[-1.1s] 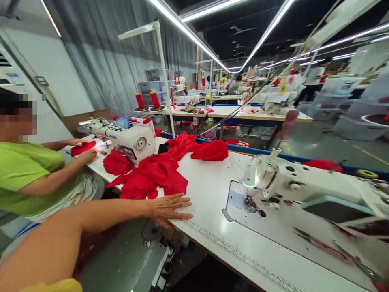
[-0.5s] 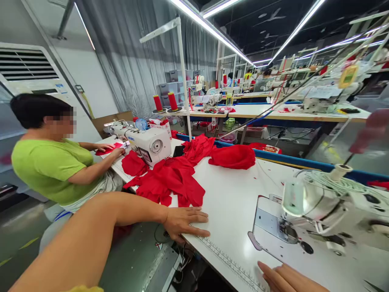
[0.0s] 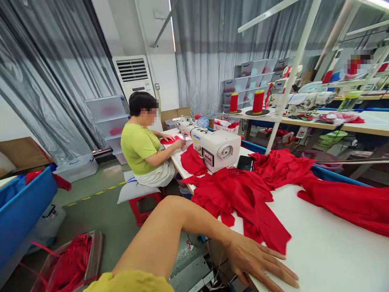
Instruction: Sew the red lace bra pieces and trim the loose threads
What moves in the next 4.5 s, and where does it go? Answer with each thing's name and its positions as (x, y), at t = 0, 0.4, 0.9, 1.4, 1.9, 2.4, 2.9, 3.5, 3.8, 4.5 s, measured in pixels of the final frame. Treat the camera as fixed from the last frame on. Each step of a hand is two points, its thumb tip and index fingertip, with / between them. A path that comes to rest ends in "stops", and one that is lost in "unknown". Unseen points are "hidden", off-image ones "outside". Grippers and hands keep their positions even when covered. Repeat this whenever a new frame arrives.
red lace bra piece: (250, 204) (250, 204) (250, 204) (253, 201) (281, 217) outside outside outside outside outside
left hand: (256, 287)/outside outside (256, 290)/outside (240, 200)/(247, 202) (302, 225)/(317, 227) outside outside outside outside outside

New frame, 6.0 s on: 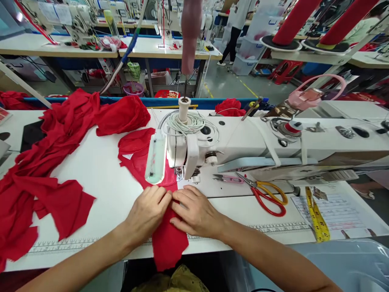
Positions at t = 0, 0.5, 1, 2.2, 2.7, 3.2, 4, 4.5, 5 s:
red lace bra piece: (165, 195) (163, 195) (163, 195) (164, 194) (165, 194) (161, 189) (143, 190) (52, 290) outside
left hand: (164, 196)/(169, 197) (159, 196)/(172, 181) (156, 187)/(175, 176) (163, 185)/(174, 176) unknown
right hand: (171, 218)/(169, 206) (171, 216)/(168, 206) (181, 187)/(174, 181) (180, 196)/(173, 186) (178, 201)/(173, 188) (176, 201)/(173, 189) (175, 206)/(171, 205) (164, 218)/(148, 217) (201, 291)/(191, 277)

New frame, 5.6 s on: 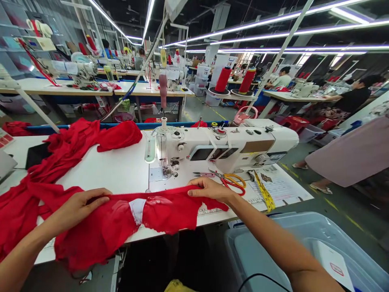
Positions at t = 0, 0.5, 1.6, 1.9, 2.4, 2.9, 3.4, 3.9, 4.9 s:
red lace bra piece: (137, 213) (141, 214) (161, 179) (162, 190) (162, 191) (163, 191) (163, 194) (163, 195) (163, 192)
left hand: (109, 198)/(112, 198) (114, 197)/(118, 199) (105, 206)/(119, 198) (139, 217)/(153, 210) (155, 199)/(158, 188) (160, 201)/(161, 188) (160, 203)/(163, 191) (160, 203)/(162, 188) (159, 196)/(162, 187)
right hand: (187, 195)/(188, 197) (187, 201)/(195, 201) (216, 190)/(209, 187) (196, 202)/(187, 199) (175, 193)/(168, 187) (167, 198)/(164, 188) (167, 199)/(164, 189) (168, 200)/(164, 190) (167, 197)/(164, 186)

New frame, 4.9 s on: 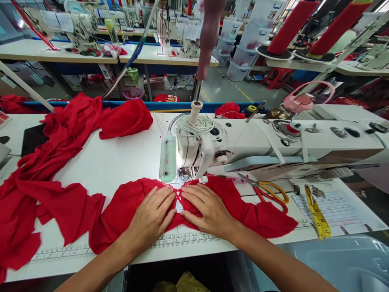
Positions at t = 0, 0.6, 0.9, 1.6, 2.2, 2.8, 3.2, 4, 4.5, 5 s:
red lace bra piece: (179, 202) (179, 202) (179, 202) (179, 201) (179, 201) (180, 206) (180, 205) (179, 202) (179, 205) (180, 211)
left hand: (173, 208)/(177, 194) (173, 207)/(176, 192) (173, 207)/(178, 193) (174, 207)/(177, 195) (173, 207)/(177, 197) (168, 203)/(173, 194) (180, 220)/(178, 193) (179, 221)/(175, 188) (176, 202)/(172, 182) (179, 203)/(168, 203)
right hand: (183, 210)/(180, 194) (183, 210)/(181, 193) (184, 211)/(182, 192) (183, 210)/(182, 192) (184, 210)/(182, 192) (195, 206)/(187, 196) (185, 221)/(180, 195) (186, 223)/(181, 193) (201, 188)/(193, 179) (204, 191)/(201, 192)

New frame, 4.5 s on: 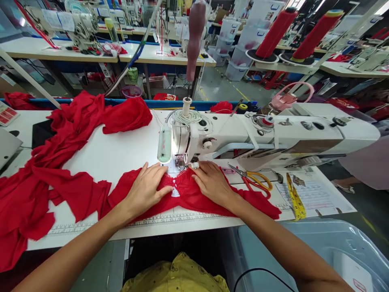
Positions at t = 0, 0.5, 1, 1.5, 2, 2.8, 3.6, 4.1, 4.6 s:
red lace bra piece: (175, 190) (176, 194) (143, 235) (127, 223) (103, 195) (135, 155) (135, 158) stops
left hand: (173, 187)/(170, 170) (175, 188)/(166, 188) (144, 187)/(147, 191) (132, 202)/(138, 204) (104, 130)/(103, 137) (166, 181)/(170, 182) (163, 183)/(170, 179) (168, 181)/(169, 179) (164, 172)/(166, 175)
right hand: (195, 176)/(188, 169) (197, 178)/(195, 179) (154, 237)/(141, 232) (142, 202)/(145, 205) (168, 189)/(166, 186) (180, 183)/(171, 179) (183, 172)/(174, 173) (179, 176)/(173, 179) (226, 169)/(222, 170)

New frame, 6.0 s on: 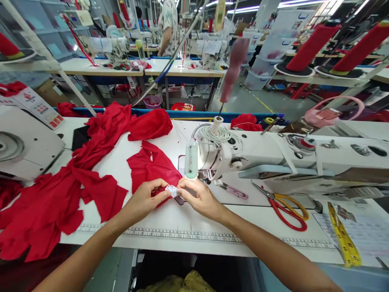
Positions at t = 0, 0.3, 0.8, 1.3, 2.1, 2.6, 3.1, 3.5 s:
red lace bra piece: (153, 172) (148, 172) (155, 172) (153, 171) (155, 166) (157, 163) stops
left hand: (174, 189)/(172, 195) (163, 189)/(163, 195) (171, 206)/(178, 203) (186, 198)/(191, 199) (191, 189)/(196, 187) (192, 185)/(192, 189) (190, 183)/(191, 186) (187, 188)/(194, 183)
right hand: (178, 189)/(178, 194) (169, 193)/(171, 198) (179, 187)/(177, 189) (201, 200)/(191, 196) (207, 193)/(194, 186) (208, 191)/(196, 181) (208, 188)/(197, 180) (209, 189)/(207, 195)

